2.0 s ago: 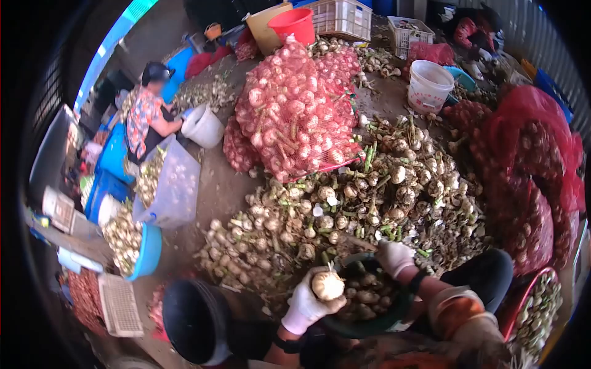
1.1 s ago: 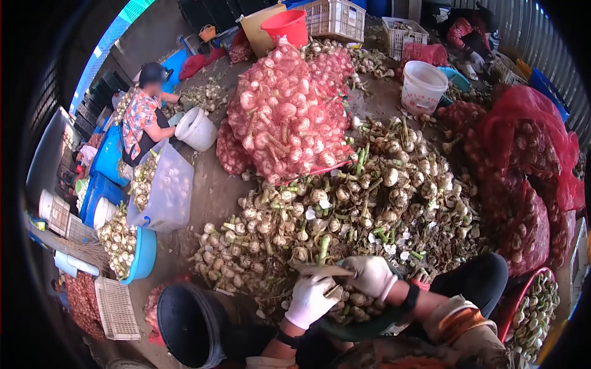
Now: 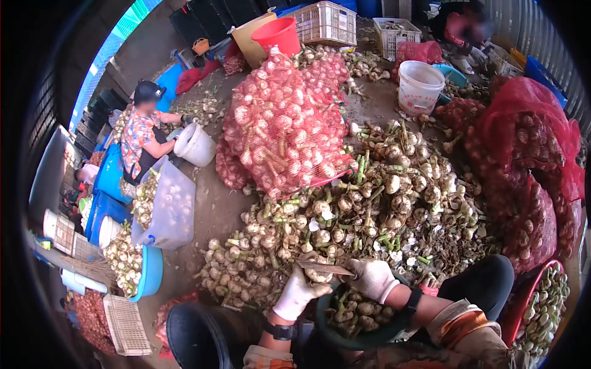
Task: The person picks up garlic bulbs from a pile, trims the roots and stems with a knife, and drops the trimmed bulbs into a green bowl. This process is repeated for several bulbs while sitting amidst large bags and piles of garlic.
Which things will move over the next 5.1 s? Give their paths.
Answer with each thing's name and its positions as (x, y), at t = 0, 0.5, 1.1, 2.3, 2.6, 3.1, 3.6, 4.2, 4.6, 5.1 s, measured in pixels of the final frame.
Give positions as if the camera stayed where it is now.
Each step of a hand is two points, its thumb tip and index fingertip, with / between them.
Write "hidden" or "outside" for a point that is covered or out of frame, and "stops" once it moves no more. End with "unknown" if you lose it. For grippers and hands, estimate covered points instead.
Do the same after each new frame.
wide-bladed knife: (328, 268) (319, 309) (327, 295) (321, 311) (349, 261) (368, 235) (342, 256) (321, 297) (343, 258) (360, 251)
garlic bulb: (319, 270) (330, 292) (320, 286) (318, 293) (318, 296) hidden hidden hidden hidden hidden
garlic bulb: hidden hidden hidden hidden hidden (335, 249) (323, 253) (319, 281) (323, 286) (341, 302)
left hand: (329, 284)/(316, 255) (342, 307)/(330, 282) (329, 299)/(320, 274) (322, 291)/(321, 282) (333, 314)/(329, 283) (336, 260)/(333, 248) (332, 263)/(326, 244) (324, 284)/(323, 273) (335, 297)/(328, 279) (327, 291)/(330, 281)
right hand: (345, 278)/(352, 271) (339, 305)/(340, 295) (356, 291)/(356, 282) (355, 297)/(350, 287) (365, 268)/(370, 263) (378, 251)/(386, 248) (358, 264)/(363, 260) (352, 290)/(352, 283) (362, 266)/(363, 261) (367, 266)/(374, 260)

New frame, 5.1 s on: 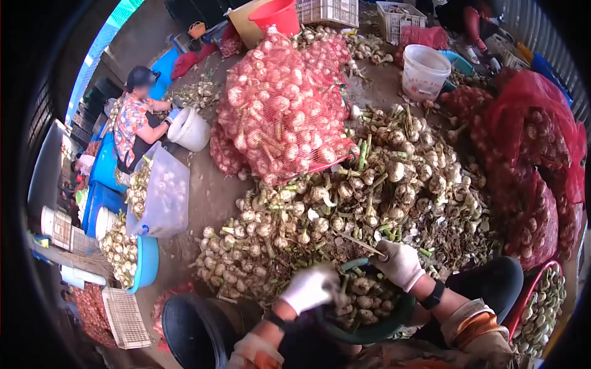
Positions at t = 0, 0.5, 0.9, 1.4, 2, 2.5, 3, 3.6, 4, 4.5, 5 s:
wide-bladed knife: (362, 244) (366, 227) (335, 252) (328, 284) (346, 276) (359, 256) (364, 240) (372, 210) (341, 243) (332, 284) (341, 284)
garlic bulb: hidden (324, 240) (344, 274) (329, 267) (327, 272) (308, 278) hidden hidden hidden hidden hidden
garlic bulb: hidden (321, 225) (321, 225) (321, 225) (321, 225) (321, 225) (320, 225) (347, 255) (338, 278) (327, 267) (328, 274)
left hand: (326, 286)/(329, 275) (324, 245)/(324, 232) (346, 287)/(339, 260) (334, 278)/(331, 261) (334, 280)/(331, 269) (327, 285)/(321, 278) (326, 240)/(314, 232) (330, 281)/(324, 266) (353, 289)/(351, 279) (337, 280)/(328, 265) (328, 281)/(335, 280)
right hand: (370, 261)/(377, 255) (363, 251)/(370, 245) (346, 278)/(350, 261) (360, 285)/(360, 277) (369, 271)/(367, 262) (360, 271)/(364, 262) (366, 257)/(375, 254) (359, 247)/(360, 236) (342, 279)/(343, 260) (364, 285)/(363, 274) (371, 277)/(370, 266)

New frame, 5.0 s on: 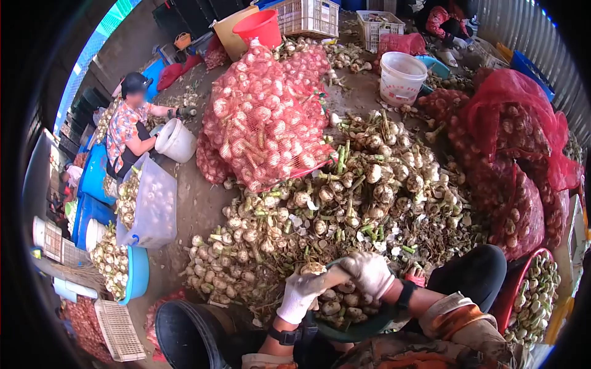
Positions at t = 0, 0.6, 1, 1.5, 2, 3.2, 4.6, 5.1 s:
wide-bladed knife: (325, 280) (343, 258) (363, 228) (346, 237) (346, 242) (403, 183) (366, 197) (349, 201)
garlic bulb: (312, 271) (303, 277) (327, 295) hidden hidden hidden hidden hidden
garlic bulb: hidden hidden hidden hidden hidden hidden (322, 227) (331, 253)
left hand: (311, 275)/(318, 274) (319, 287)/(310, 292) (334, 295)/(329, 282) (337, 294)/(329, 280) (339, 297)/(331, 280) (329, 292)/(322, 279) (325, 231)/(324, 222) (343, 264)/(340, 244)
right hand: (353, 272)/(351, 261) (353, 268)/(355, 262) (372, 250)/(377, 244) (362, 259)/(369, 251) (362, 261)/(365, 253) (388, 220)/(387, 219) (355, 221)/(360, 219) (346, 249)/(341, 231)

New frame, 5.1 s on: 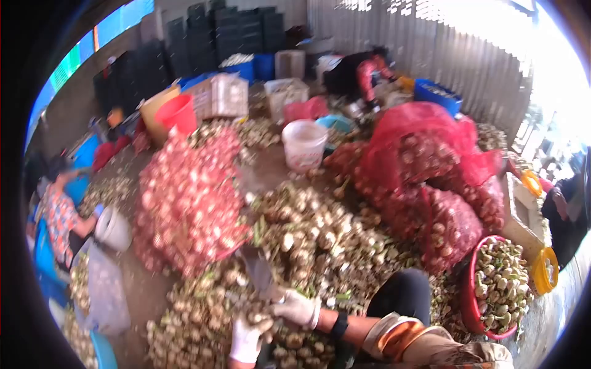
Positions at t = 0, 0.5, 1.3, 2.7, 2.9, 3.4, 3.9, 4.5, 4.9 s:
wide-bladed knife: (260, 271) (258, 342) (259, 347) (275, 271) (268, 281) (256, 333) (274, 297) (290, 285) (288, 284)
garlic bulb: (257, 315) (260, 327) (256, 335) hidden hidden hidden hidden hidden hidden
garlic bulb: hidden hidden hidden (271, 307) (261, 316) (252, 322) (248, 327) hidden hidden
left hand: (269, 321)/(262, 306) (244, 329)/(259, 325) (248, 328)/(259, 327) (274, 328)/(271, 323) (274, 323)/(267, 314) (246, 325)/(250, 317) (255, 330)/(254, 324) (276, 330)/(271, 321) (279, 314)/(276, 306)
right hand: (267, 309)/(260, 296) (285, 334)/(281, 325) (288, 334)/(278, 328) (275, 301)/(275, 294) (272, 309)/(273, 299) (285, 327)/(278, 315) (295, 299)/(296, 298) (297, 296)/(300, 293) (297, 294)/(302, 289)

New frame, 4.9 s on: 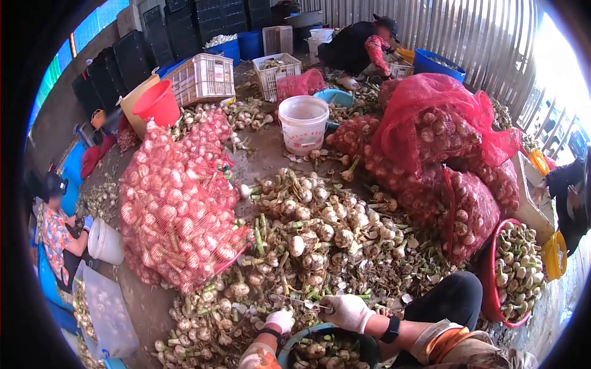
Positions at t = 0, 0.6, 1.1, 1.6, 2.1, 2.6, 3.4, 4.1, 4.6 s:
wide-bladed knife: (307, 304) (288, 301) (276, 366) (289, 325) (284, 337) (306, 316) (290, 296) (275, 368) (299, 313)
garlic bulb: hidden (286, 345) (272, 353) (270, 362) (279, 364) hidden hidden hidden hidden
garlic bulb: hidden hidden hidden hidden hidden hidden (289, 338) (269, 354) outside
left hand: (294, 323)/(289, 314) (301, 354)/(282, 330) (261, 352)/(279, 351) (277, 362)/(274, 353) outside/(282, 358) (285, 353)/(280, 339) (290, 353)/(267, 329) (271, 361)/(269, 349) outside/(266, 358)
right hand: (319, 315)/(323, 307) (294, 341)/(289, 328) (309, 358)/(301, 349) (314, 327)/(315, 323) (305, 339)/(308, 334) (317, 328)/(321, 320) (292, 333)/(289, 322) (306, 358)/(302, 352) (320, 315)/(321, 315)

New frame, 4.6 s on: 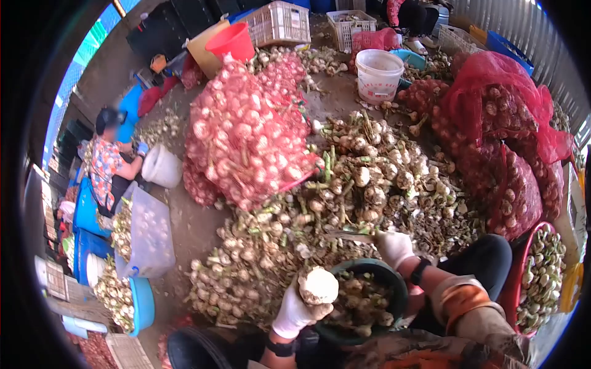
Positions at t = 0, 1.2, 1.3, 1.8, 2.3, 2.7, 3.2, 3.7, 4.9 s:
wide-bladed knife: (353, 237) (362, 223) (363, 214) (340, 247) (339, 272) (336, 261) (356, 232) (363, 211) (325, 284)
garlic bulb: hidden (326, 233) (328, 230) (323, 267) (318, 267) (326, 279) hidden hidden hidden
garlic bulb: hidden hidden hidden hidden hidden hidden hidden (339, 260) (328, 269)
left hand: (313, 288)/(314, 270) (324, 235)/(319, 226) (334, 239)/(326, 224) (336, 280)/(325, 262) (327, 278)/(322, 268) (341, 293)/(334, 290) (338, 247)/(329, 232) (341, 271)/(341, 265) (319, 262)/(328, 266)
right hand: (372, 242)/(373, 244) (363, 239)/(370, 236) (361, 236)/(369, 232) (347, 266)/(355, 254) (355, 266)/(352, 261) (356, 265)/(359, 260) (369, 248)/(372, 241) (358, 245)/(354, 244) (358, 278)/(354, 269)

